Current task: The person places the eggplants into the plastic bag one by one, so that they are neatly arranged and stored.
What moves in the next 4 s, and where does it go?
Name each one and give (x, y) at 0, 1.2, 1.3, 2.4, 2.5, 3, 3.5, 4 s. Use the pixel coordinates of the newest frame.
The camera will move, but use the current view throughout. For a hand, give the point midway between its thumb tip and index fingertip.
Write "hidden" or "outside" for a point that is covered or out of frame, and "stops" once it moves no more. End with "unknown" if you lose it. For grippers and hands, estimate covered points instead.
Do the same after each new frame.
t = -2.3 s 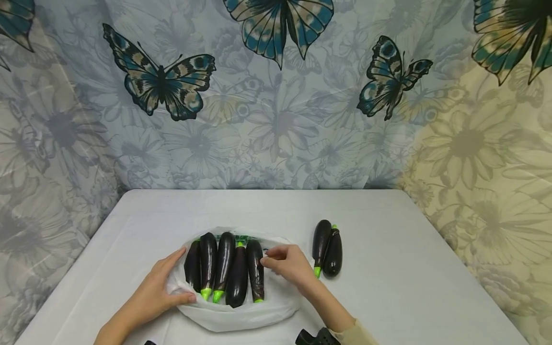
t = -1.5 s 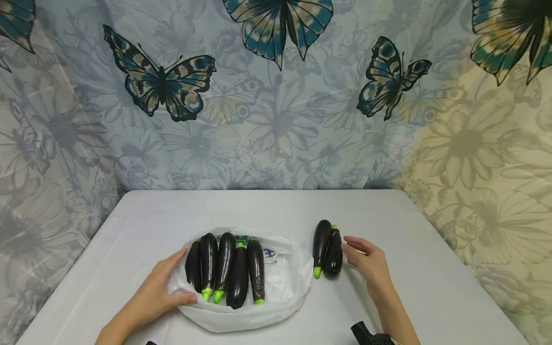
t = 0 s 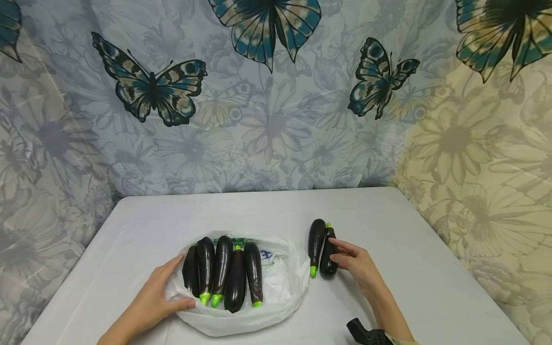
dark purple eggplant with green stem: (329, 253) (330, 253) (330, 253) (333, 253) (334, 252) (337, 250) (337, 250) (336, 242)

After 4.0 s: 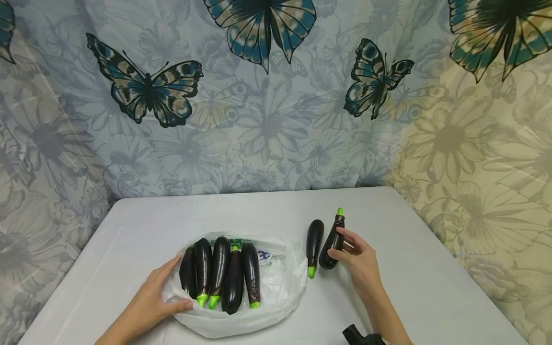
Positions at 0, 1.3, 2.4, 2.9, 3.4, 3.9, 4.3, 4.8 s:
dark purple eggplant with green stem: (333, 241) (265, 278) stops
right hand: (341, 242) (268, 276) (278, 266) (306, 248) (322, 237) (321, 237) (316, 241) (317, 242)

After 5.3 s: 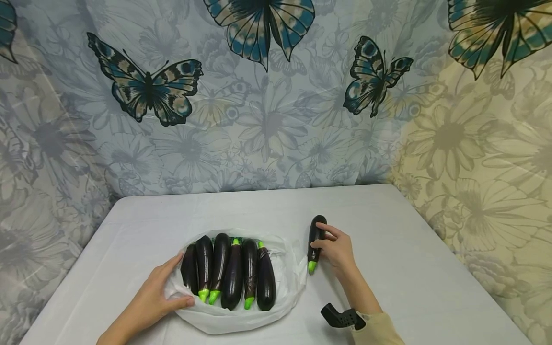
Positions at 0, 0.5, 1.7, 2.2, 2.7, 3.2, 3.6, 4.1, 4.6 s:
dark purple eggplant with green stem: (316, 241) (314, 236) (278, 269) (276, 262) (278, 262) (274, 261) (274, 260) (275, 261) hidden
right hand: (323, 236) (324, 231) (286, 260) (284, 256) (286, 260) (285, 263) stops

